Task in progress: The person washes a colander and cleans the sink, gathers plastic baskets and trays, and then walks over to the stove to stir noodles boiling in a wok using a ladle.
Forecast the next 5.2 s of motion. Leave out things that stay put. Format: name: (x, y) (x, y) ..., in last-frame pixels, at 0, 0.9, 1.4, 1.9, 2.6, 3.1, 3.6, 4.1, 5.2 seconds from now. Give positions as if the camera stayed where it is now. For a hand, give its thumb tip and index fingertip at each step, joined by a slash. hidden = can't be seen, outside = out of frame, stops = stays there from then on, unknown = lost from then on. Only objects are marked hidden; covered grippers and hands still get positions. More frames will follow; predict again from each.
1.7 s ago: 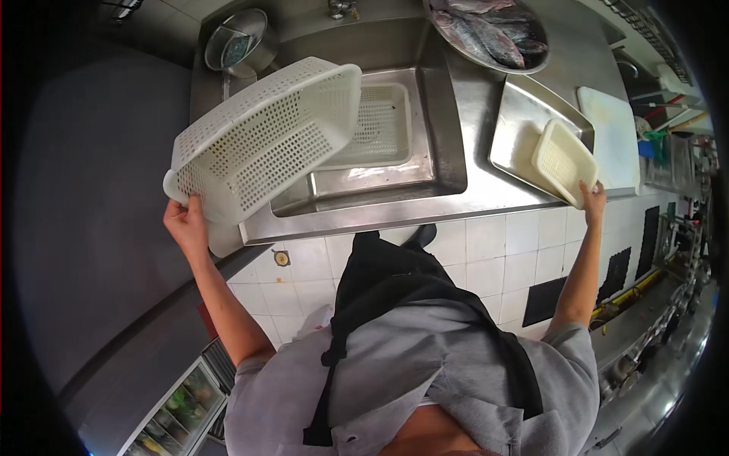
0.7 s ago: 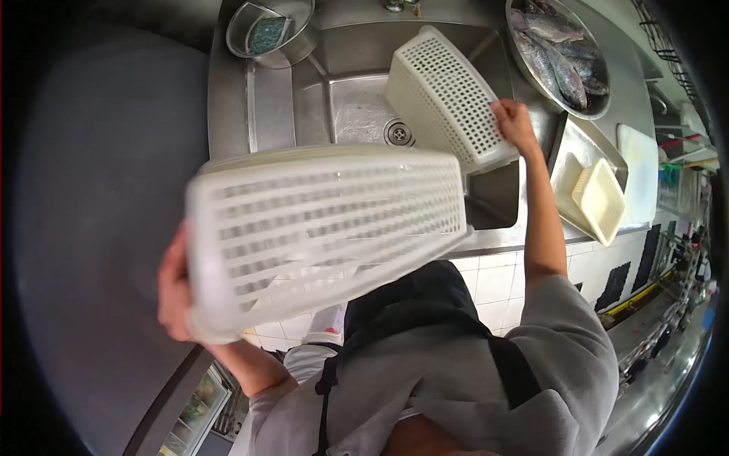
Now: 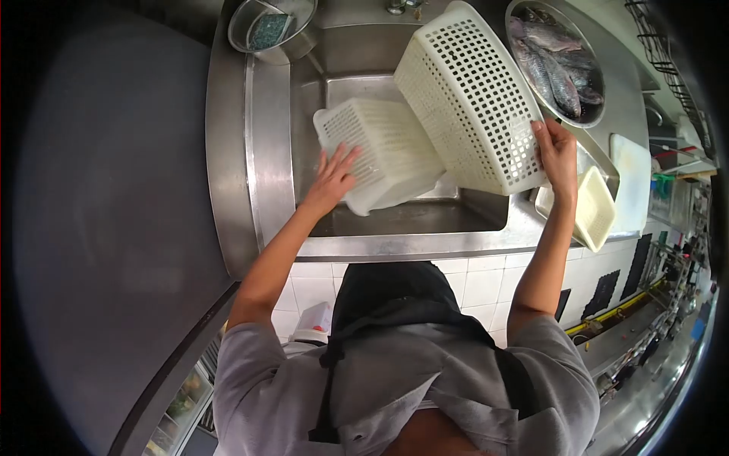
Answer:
large white perforated plastic basket: (382, 154) (358, 128) (345, 114) hidden hidden hidden hidden hidden hidden
large white perforated plastic basket: (473, 103) (407, 126) (419, 138) (413, 138) (456, 141) (456, 141) (456, 141) (456, 141) hidden
small cream plastic basket: (593, 210) (593, 210) (593, 210) (593, 210) (593, 210) (586, 201) (597, 224) (510, 362) hidden
rectangular steel tray: (585, 171) (585, 171) (585, 171) (585, 171) (585, 171) (573, 182) (581, 218) (503, 368) (443, 376)
left hand: (349, 177)/(344, 179) (364, 163)/(365, 157) (362, 201)/(350, 179) (360, 193)/(346, 173) (403, 177)/(405, 183) (536, 181)/(530, 162) (545, 204)/(550, 199) (485, 340)/(489, 337) (479, 331)/(483, 320)
right hand: (535, 122)/(531, 134) (425, 183)/(427, 174) (454, 111)/(454, 110) (463, 140)/(463, 142) (528, 247)/(526, 236) (584, 288)/(577, 287) (499, 341)/(497, 338) (480, 368)/(481, 364) (420, 374)/(415, 373)

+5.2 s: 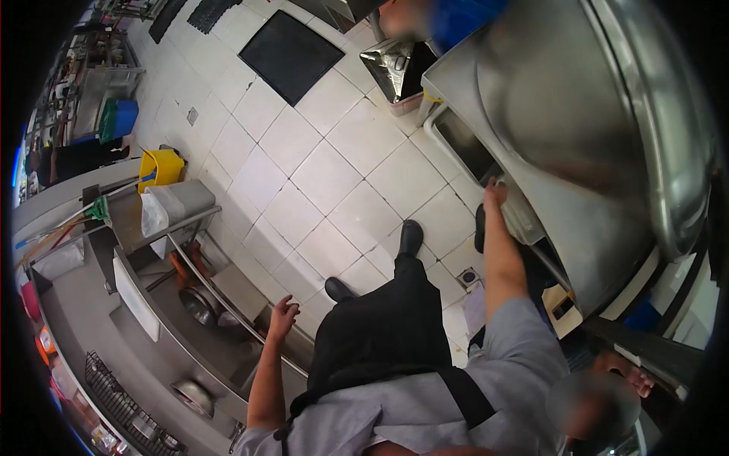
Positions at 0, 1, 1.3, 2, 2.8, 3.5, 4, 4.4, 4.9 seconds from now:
left hand: (295, 307)/(290, 297) (155, 161)/(158, 152) (176, 153)/(180, 146) (164, 68)/(169, 69) (173, 35)/(178, 33) (193, 15)/(198, 14) outside (190, 1)/outside (164, 15)/(169, 14)
right hand: (489, 178)/(495, 180) (261, 121)/(274, 112) outside unknown

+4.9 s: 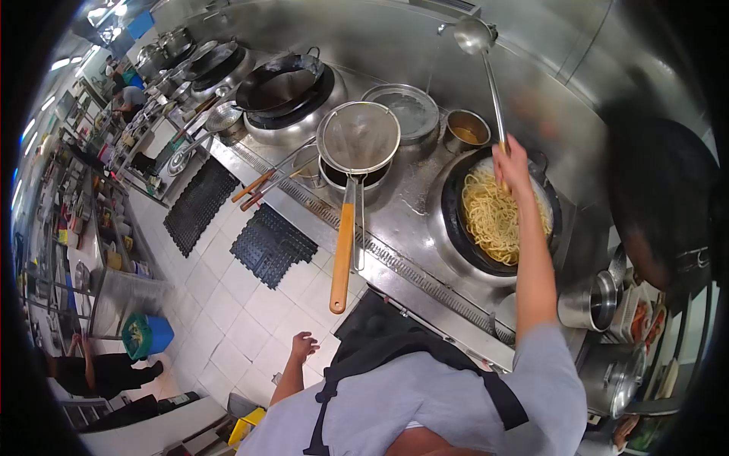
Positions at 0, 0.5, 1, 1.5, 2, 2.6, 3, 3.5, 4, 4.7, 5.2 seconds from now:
long steel ladle with wooden handle: (493, 100) (476, 165) (556, 253) (548, 277) (547, 292) (556, 240) (540, 244) (543, 275) (536, 298) (515, 249) (554, 234)
left hand: (313, 341)/(312, 334) (319, 369)/(319, 366) (345, 333)/(343, 325) (350, 361)/(351, 355) (399, 332)/(397, 333) (501, 269)/(493, 268) (498, 267)/(493, 268) (459, 280)/(461, 276) (458, 286)/(461, 283) (421, 326)/(420, 320) (403, 333)/(402, 324)
right hand: (496, 147)/(497, 149) (471, 203)/(471, 192) (548, 291)/(552, 283) (543, 302)/(539, 297) (541, 339)/(544, 325) (552, 272)/(559, 261) (538, 272)/(533, 265) (547, 324)/(554, 302) (546, 357)/(555, 330) (533, 303)/(537, 277) (553, 275)/(561, 258)

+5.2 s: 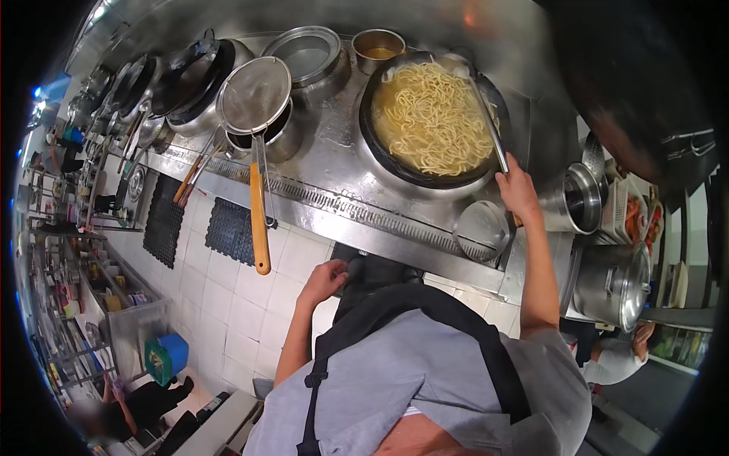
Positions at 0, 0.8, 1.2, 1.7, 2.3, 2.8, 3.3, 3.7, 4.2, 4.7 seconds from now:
long steel ladle with wooden handle: (490, 128) (469, 174) (489, 197) (499, 196) (457, 187) (438, 139) (488, 154) (514, 196) (487, 202) (490, 163)
left hand: (346, 276)/(344, 267) (352, 291)/(348, 277) (344, 281)/(347, 274) (346, 275)/(350, 268) (343, 282)/(342, 274) (343, 280)/(342, 270) (343, 288)/(340, 279) (349, 278)/(347, 271) (353, 272)/(352, 266) (315, 294)/(316, 297)
right hand: (501, 176)/(507, 154) (473, 206)/(463, 202) (486, 255)/(491, 240) (480, 239)/(485, 235) (445, 222)/(443, 214) (479, 197)/(469, 163) (521, 211)/(519, 175) (522, 269)/(534, 237) (498, 265)/(509, 237) (479, 199)/(486, 198)

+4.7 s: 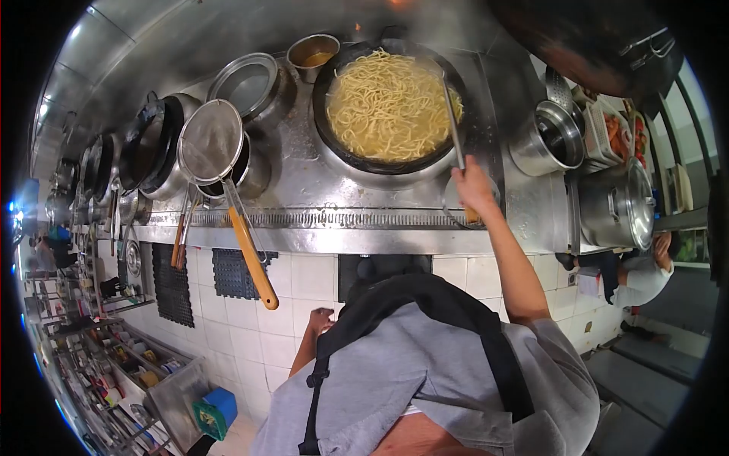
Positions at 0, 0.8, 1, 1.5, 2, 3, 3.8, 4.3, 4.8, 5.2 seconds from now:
long steel ladle with wooden handle: (454, 131) (413, 156) (410, 146) (434, 111) (409, 136) (459, 154) (421, 175) (402, 143) (415, 154) (441, 153)
left hand: (332, 309)/(333, 312) (322, 299)/(326, 300) (326, 303)/(326, 301) (323, 302)/(326, 302) (333, 300)/(335, 300) (331, 296)/(333, 294) (332, 289)/(334, 289) (333, 281)/(338, 285) (342, 287)/(345, 289) (340, 283)/(343, 285)
right hand: (455, 170)/(462, 167) (414, 184)/(413, 182) (414, 194)/(413, 187) (434, 152)/(439, 152) (421, 157)/(413, 157) (460, 201)/(465, 196) (425, 206)/(421, 201) (396, 189)/(398, 182) (431, 218)/(430, 202) (483, 210)/(480, 184)

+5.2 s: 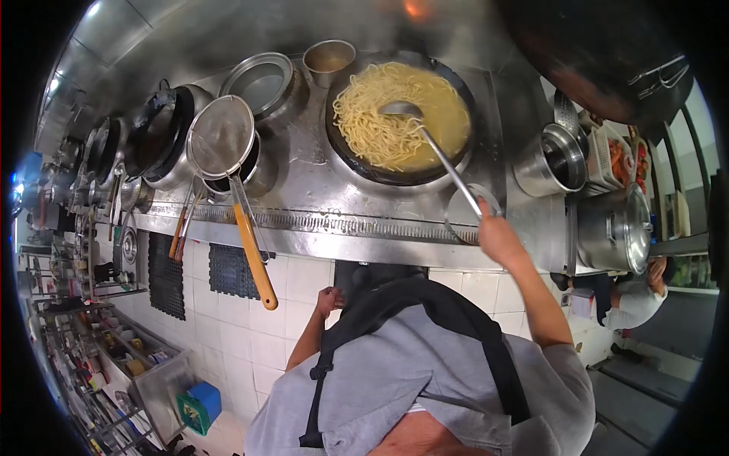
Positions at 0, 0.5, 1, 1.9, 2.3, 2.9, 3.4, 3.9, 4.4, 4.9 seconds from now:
long steel ladle with wooden handle: (449, 169) (451, 120) (418, 145) (454, 172) (308, 100) (278, 81) (271, 93) (313, 46) (479, 57) (420, 57)
left hand: (337, 288)/(340, 290) (339, 299)/(340, 299) (337, 305)/(337, 304) (332, 294)/(334, 295) (324, 309)/(327, 310) (325, 341)/(327, 341) (300, 316)/(303, 316) (326, 338)/(326, 335) (335, 308)/(337, 308) (326, 315)/(328, 314)
right hand: (485, 227)/(484, 201) (463, 163)/(463, 156) (434, 178)/(424, 173) (488, 242)/(490, 208) (334, 139)/(338, 140) (294, 86)/(293, 91) (280, 109)/(281, 113) (328, 40)/(309, 49) (488, 63)/(486, 67) (434, 89)/(428, 80)

